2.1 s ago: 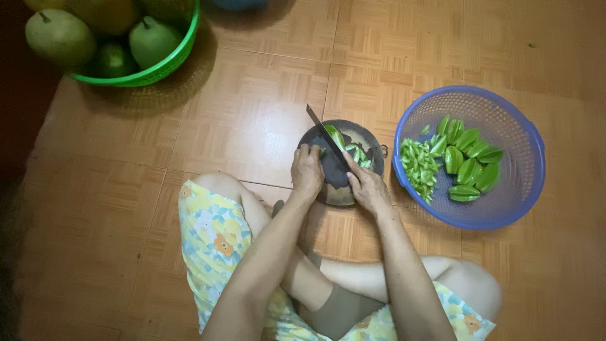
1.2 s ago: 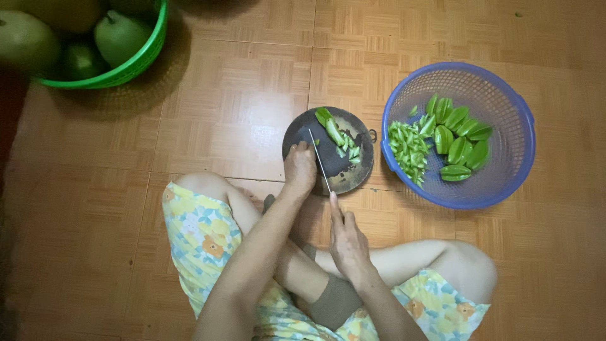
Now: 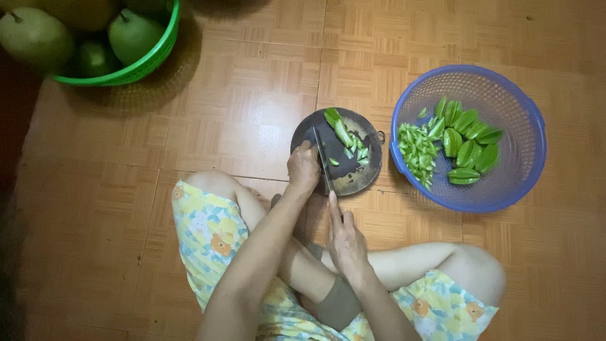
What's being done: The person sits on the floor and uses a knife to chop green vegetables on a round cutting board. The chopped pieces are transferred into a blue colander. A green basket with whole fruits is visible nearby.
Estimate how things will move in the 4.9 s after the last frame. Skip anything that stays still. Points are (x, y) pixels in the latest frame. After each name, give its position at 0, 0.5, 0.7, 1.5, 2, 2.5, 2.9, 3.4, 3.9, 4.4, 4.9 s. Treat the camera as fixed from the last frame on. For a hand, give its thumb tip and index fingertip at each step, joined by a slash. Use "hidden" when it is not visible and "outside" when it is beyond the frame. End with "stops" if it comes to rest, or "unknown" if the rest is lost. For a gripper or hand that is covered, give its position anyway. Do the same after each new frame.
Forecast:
cleaver knife with wooden handle: (326, 171) (333, 167) (336, 169) (326, 147) (328, 164) (326, 154) (327, 164) (330, 152) (330, 163) (328, 156) (326, 165)
left hand: (312, 156)/(317, 152) (311, 154)/(318, 139) (315, 154)/(322, 142) (315, 152)/(323, 141) (312, 156)/(317, 148) (311, 157)/(319, 142) stops
right hand: (333, 225)/(334, 192) (334, 213)/(340, 186) (338, 218)/(344, 189) (327, 192)/(333, 165) (331, 214)/(336, 186) (326, 199)/(333, 170) (326, 210)/(334, 183) (330, 194)/(336, 168) (332, 209)/(338, 180) (328, 199)/(335, 172) (332, 215)/(336, 182)

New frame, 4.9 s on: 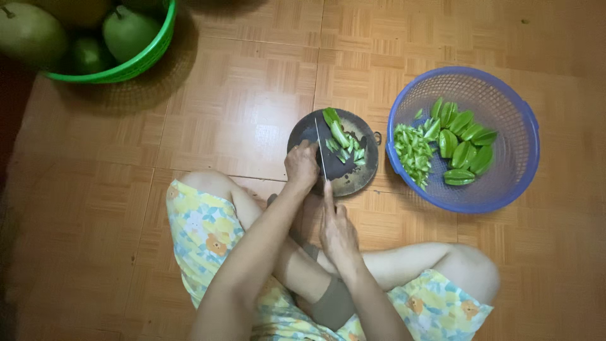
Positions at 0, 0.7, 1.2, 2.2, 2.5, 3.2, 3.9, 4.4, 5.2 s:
cleaver knife with wooden handle: (323, 165) (327, 169) (320, 145) (320, 149) (325, 157) (320, 148) (326, 169) (322, 152) (322, 160)
right hand: (328, 216)/(332, 182) (327, 216)/(335, 188) (322, 192)/(327, 162) (322, 195)/(326, 165) (326, 201)/(332, 174) (323, 194)/(327, 165) (328, 219)/(335, 190) (322, 197)/(330, 168) (323, 208)/(330, 179)

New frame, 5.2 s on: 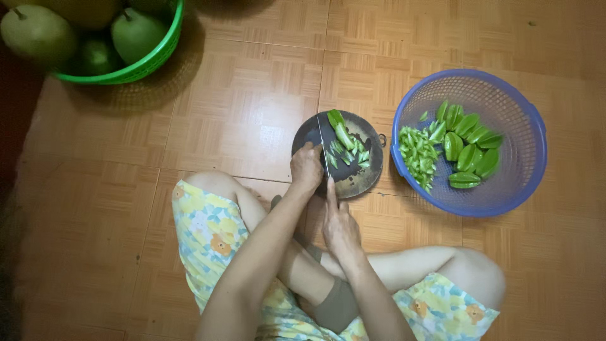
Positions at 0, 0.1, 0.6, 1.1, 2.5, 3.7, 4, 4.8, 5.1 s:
cleaver knife with wooden handle: (326, 161) (324, 154) (339, 171) (327, 158) (332, 164) (329, 165) (326, 158) (328, 164) (327, 163)
right hand: (326, 209)/(334, 180) (324, 201)/(332, 172) (339, 221)/(347, 191) (328, 203)/(335, 175) (332, 208)/(340, 179) (329, 214)/(337, 186) (323, 201)/(332, 173) (327, 209)/(336, 181) (325, 208)/(334, 181)

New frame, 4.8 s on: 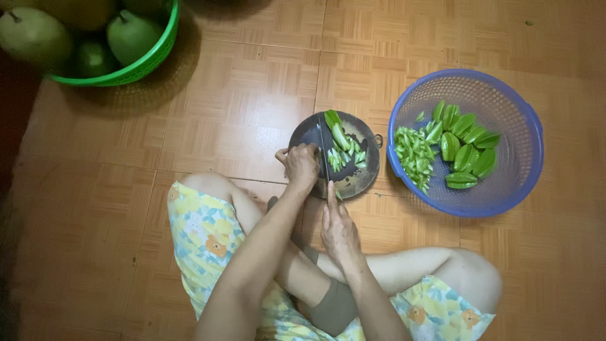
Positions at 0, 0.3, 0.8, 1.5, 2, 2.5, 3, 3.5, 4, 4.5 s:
cleaver knife with wooden handle: (326, 165) (325, 163) (335, 163) (368, 168) (393, 202) (369, 174) (365, 170) (366, 176) (369, 161) (350, 175)
long pale starfruit wedge: (340, 136) (340, 136) (340, 136) (340, 136) (340, 136) (321, 132) (306, 128) stops
left hand: (311, 154)/(316, 153) (310, 157)/(316, 154) (327, 189)/(316, 153) (340, 170)/(350, 150) (343, 172)/(349, 152) (333, 139)/(336, 122) (301, 127)/(293, 122) (339, 175)/(330, 132) (338, 180)/(334, 138) (336, 179)/(335, 139)
right hand: (325, 210)/(333, 182) (322, 209)/(332, 181) (341, 205)/(347, 178) (378, 216)/(389, 196) (410, 255)/(422, 238) (375, 221)/(381, 205) (363, 212)/(375, 196) (367, 211)/(374, 193) (369, 195)/(377, 180) (347, 211)/(355, 193)

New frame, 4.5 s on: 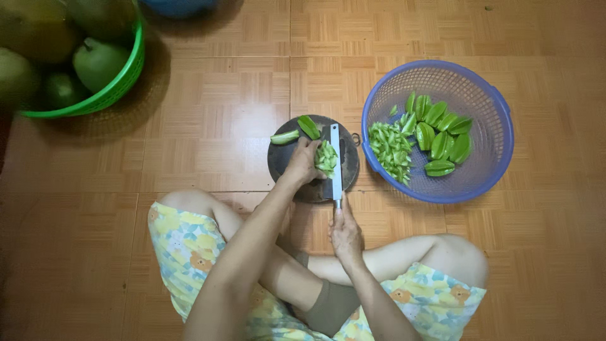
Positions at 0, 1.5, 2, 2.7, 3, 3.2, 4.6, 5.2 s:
cleaver knife with wooden handle: (336, 174) (405, 188) (444, 185) (333, 168) (323, 171) (320, 173) (312, 168) (319, 166)
long pale starfruit wedge: (284, 137) (284, 137) (284, 137) (292, 135) (307, 150) stops
bunch of chopped starfruit slices: (326, 157) (405, 150) (393, 143) stops
left hand: (324, 180)/(318, 140) (389, 167)/(426, 154) (370, 160)/(378, 140) (287, 141)/(293, 133) (302, 158)/(306, 147) (301, 161)/(306, 146) (299, 160)/(303, 152) (299, 160)/(306, 147)
right hand: (337, 210)/(344, 191) (414, 232)/(418, 210) (430, 240)/(433, 220) (332, 204)/(343, 180) (329, 219)/(333, 192) (328, 224)/(330, 196) (322, 215)/(321, 185) (331, 211)/(330, 183)

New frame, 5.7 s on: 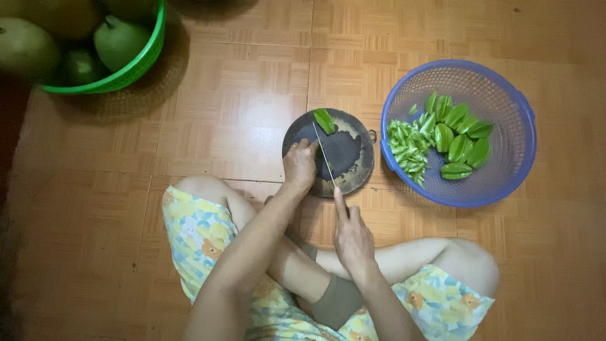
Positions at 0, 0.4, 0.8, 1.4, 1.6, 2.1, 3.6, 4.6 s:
cleaver knife with wooden handle: (329, 170) (322, 158) (325, 171) (323, 146) (337, 160) (323, 152) (317, 143) (312, 133)
right hand: (342, 225)/(340, 188) (328, 204)/(329, 176) (333, 225)/(335, 194) (329, 195)/(332, 166) (337, 208)/(342, 180) (331, 199)/(331, 170) (323, 188)/(325, 161) (323, 182)/(320, 151)

